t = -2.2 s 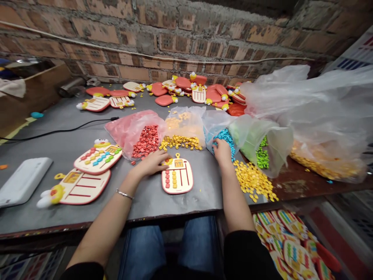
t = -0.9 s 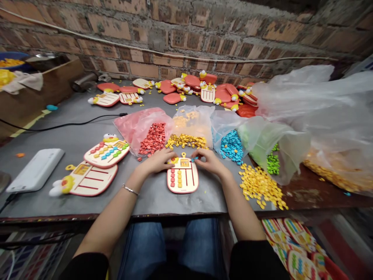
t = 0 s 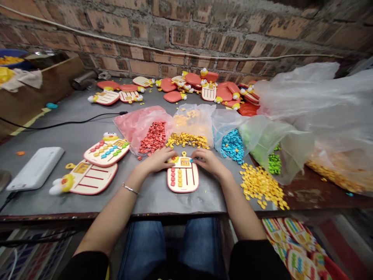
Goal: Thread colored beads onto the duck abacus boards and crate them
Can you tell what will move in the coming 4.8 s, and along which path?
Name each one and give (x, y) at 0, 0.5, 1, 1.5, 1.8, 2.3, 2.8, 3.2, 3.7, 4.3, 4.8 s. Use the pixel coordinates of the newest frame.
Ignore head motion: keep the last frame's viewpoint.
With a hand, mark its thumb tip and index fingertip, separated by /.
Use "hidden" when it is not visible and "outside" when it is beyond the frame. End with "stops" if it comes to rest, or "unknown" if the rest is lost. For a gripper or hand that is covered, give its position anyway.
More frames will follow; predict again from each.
blue bead: (192, 161) (190, 164) (189, 166) (189, 183) stops
right hand: (193, 160)/(191, 161) (194, 163)/(191, 165) (190, 169)/(187, 168) (193, 157)/(191, 157) (192, 160)/(191, 162) (193, 160)/(193, 163) (190, 168)/(191, 168) (185, 176)/(183, 168) (227, 147)/(226, 144) (225, 146)/(224, 143) (194, 158)/(193, 157)

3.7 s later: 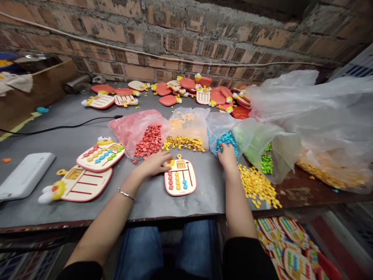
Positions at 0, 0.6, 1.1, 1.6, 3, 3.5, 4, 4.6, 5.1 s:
right hand: (221, 149)/(220, 146) (220, 148)/(218, 145) (189, 160)/(188, 160) (187, 170)/(188, 171) (219, 152)/(217, 148) (223, 141)/(220, 135) (224, 146)/(223, 134) (188, 158)/(184, 161) (188, 161)/(186, 162)

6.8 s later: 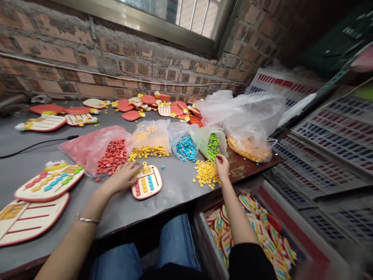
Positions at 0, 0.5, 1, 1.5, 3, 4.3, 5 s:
handful of green beads: hidden hidden (220, 145) (174, 168) stops
left hand: (137, 176)/(143, 168) (155, 202)/(156, 180) (152, 197)/(153, 181) (151, 196)/(152, 181) (153, 202)/(155, 184) stops

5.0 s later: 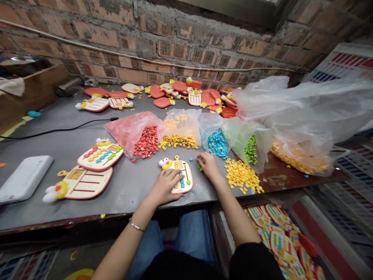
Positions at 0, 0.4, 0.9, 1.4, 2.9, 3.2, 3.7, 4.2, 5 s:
right hand: (199, 159)/(196, 159) (184, 165)/(184, 167) (196, 159)/(193, 159) (185, 161)/(183, 162) (224, 165)/(221, 164) (225, 167)/(224, 168) (202, 163)/(202, 164) (185, 164)/(186, 164) (182, 166)/(182, 162)

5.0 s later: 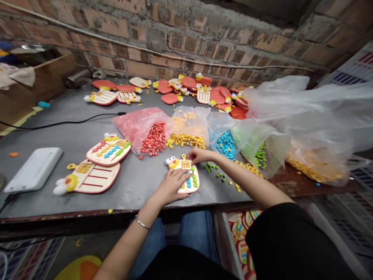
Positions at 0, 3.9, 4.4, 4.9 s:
empty cream duck abacus board: (103, 97) (103, 97) (135, 101) (143, 86)
empty cream duck abacus board: (128, 96) (152, 103) (180, 115) (180, 115)
left hand: (188, 195)/(193, 174) (144, 102)/(144, 99) (154, 107)/(150, 98) (151, 97)/(137, 84)

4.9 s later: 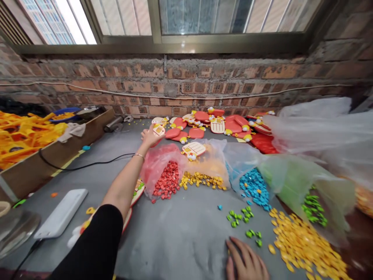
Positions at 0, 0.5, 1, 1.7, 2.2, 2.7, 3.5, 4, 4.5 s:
empty cream duck abacus board: (158, 130) (192, 233) (185, 267) (196, 251) (196, 249) (194, 246) (194, 240) (193, 242) (192, 243)
red bead: hidden hidden hidden hidden (193, 239) (178, 271) stops
left hand: (165, 136)/(154, 126) (209, 244)/(195, 204) outside/(174, 248) outside/(184, 224) outside/(182, 224) outside/(181, 223) (188, 270)/(181, 218) stops

